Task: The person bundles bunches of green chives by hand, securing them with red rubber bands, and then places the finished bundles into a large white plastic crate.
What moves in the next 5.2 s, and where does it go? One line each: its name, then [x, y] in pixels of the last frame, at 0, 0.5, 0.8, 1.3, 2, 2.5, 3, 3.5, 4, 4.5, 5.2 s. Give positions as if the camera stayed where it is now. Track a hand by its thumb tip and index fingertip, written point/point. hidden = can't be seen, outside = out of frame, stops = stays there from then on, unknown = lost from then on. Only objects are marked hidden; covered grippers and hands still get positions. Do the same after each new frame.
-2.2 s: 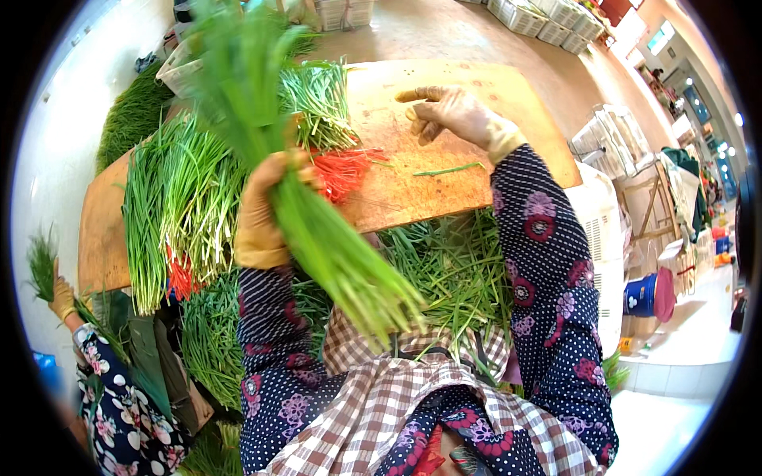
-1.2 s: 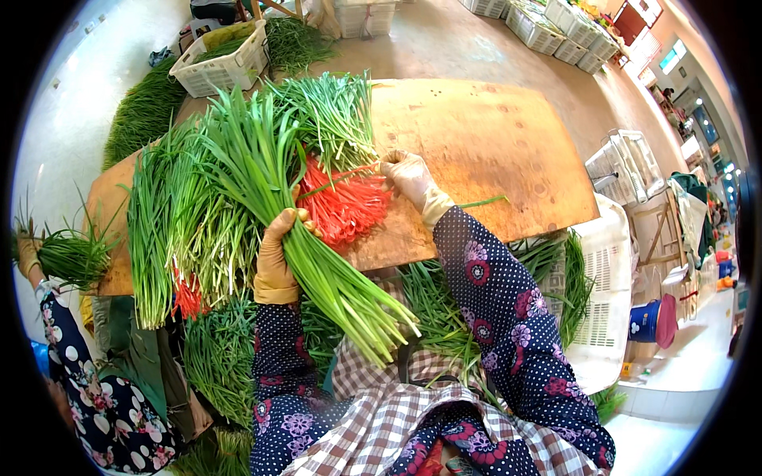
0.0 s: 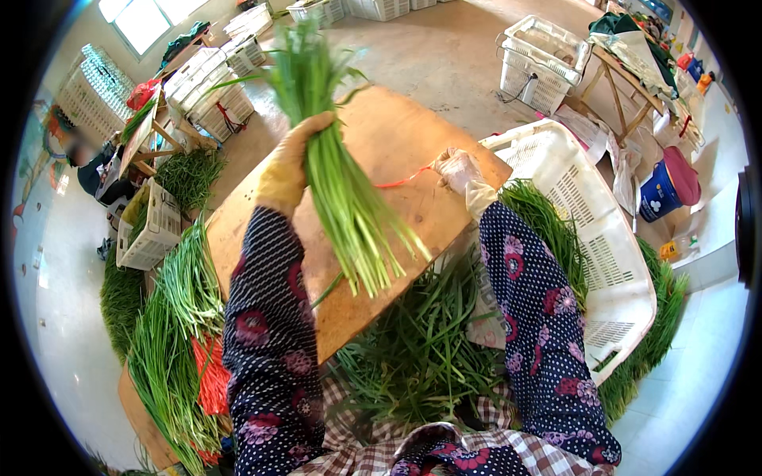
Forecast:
trimmed bunch of green chives: [333, 167] [372, 162] [374, 162] [371, 162] [384, 146] stops
red rubber band: [399, 183] [423, 171] [422, 173] [423, 175] [438, 163] stops
left hand: [328, 114]/[334, 123] [383, 135]/[381, 130] [385, 131]/[356, 115] [353, 131]/[322, 119] [344, 191]/[343, 170] [524, 312]/[535, 290] [533, 321]/[541, 298] [533, 323]/[542, 299] [529, 321]/[543, 298] [525, 321]/[542, 297] [525, 316]/[538, 297]
right hand: [435, 163]/[440, 164] [433, 162]/[442, 164] [434, 164]/[438, 168] [434, 167]/[434, 163] [602, 279]/[600, 271] [558, 335]/[569, 319] [538, 339]/[557, 322] [539, 345]/[559, 323] [567, 312]/[575, 307] [553, 298]/[558, 289] [559, 301]/[572, 287]

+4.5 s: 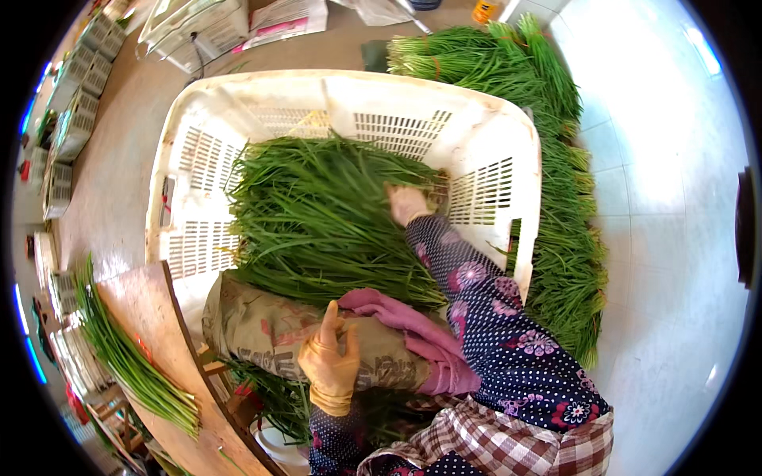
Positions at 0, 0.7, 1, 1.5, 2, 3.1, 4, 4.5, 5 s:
thick bunch of leafy chives: hidden hidden [355, 183] [353, 168] [358, 190] [340, 219] [339, 218] [329, 220] [210, 256]
left hand: [351, 327]/[333, 301] [343, 328]/[331, 306] [343, 329]/[331, 305] [344, 324]/[329, 300] [371, 198]/[384, 208] [360, 230]/[368, 229] [361, 231]/[369, 231] [343, 230]/[351, 232] [184, 384]/[229, 301]
right hand: [395, 201]/[392, 185] [404, 198]/[403, 169] [409, 196]/[402, 172] [394, 186]/[401, 172] [370, 220]/[376, 177] [392, 241]/[400, 238] [400, 233]/[407, 220] [403, 237]/[401, 217] [393, 220]/[400, 222]

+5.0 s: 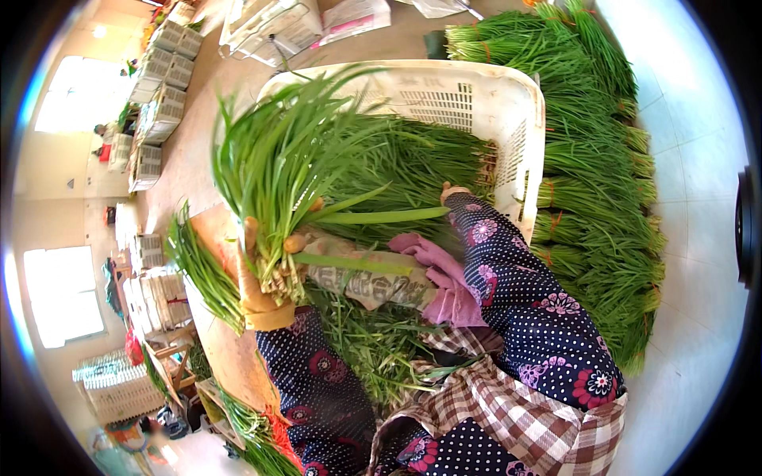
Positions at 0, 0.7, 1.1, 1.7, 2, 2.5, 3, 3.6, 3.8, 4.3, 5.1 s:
thick bunch of leafy chives: [280, 184] [163, 382] [290, 356] [324, 372] [330, 373] [303, 391] [199, 365] [192, 363] [187, 363] [197, 377] [201, 418]
left hand: [241, 218]/[280, 189] [185, 458]/[171, 419] [310, 398]/[312, 372] [348, 414]/[357, 393] [332, 425]/[339, 399] [296, 429]/[286, 420] [202, 406]/[195, 402] [157, 396]/[146, 388] [150, 408]/[139, 399] [145, 392]/[142, 384] [170, 439]/[154, 427]
right hand: [446, 186]/[455, 190] [468, 207]/[469, 183] [438, 160]/[438, 131] [327, 378]/[335, 377] [330, 384]/[336, 375] [310, 430]/[292, 406] [217, 401]/[194, 380] [181, 407]/[162, 387] [173, 401]/[145, 375] [176, 416]/[149, 386] [265, 387]/[230, 362]

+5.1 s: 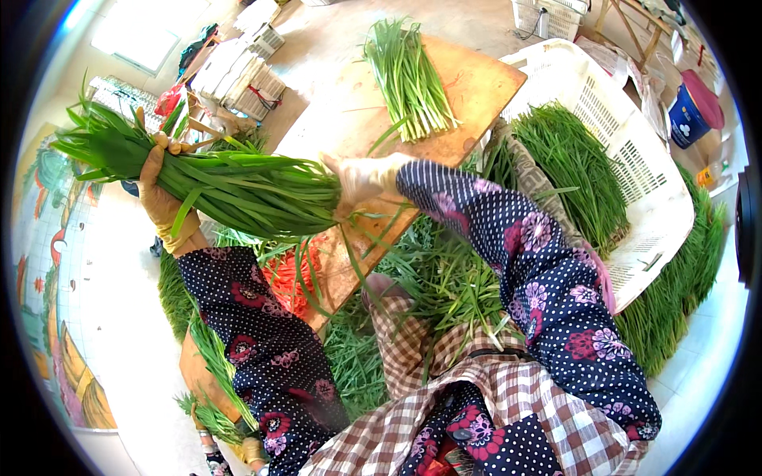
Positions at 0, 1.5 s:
thick bunch of leafy chives: [208, 178] [261, 341]
left hand: [158, 148]/[153, 121] [102, 295]/[101, 218]
right hand: [341, 213]/[325, 155] [437, 311]/[434, 307]

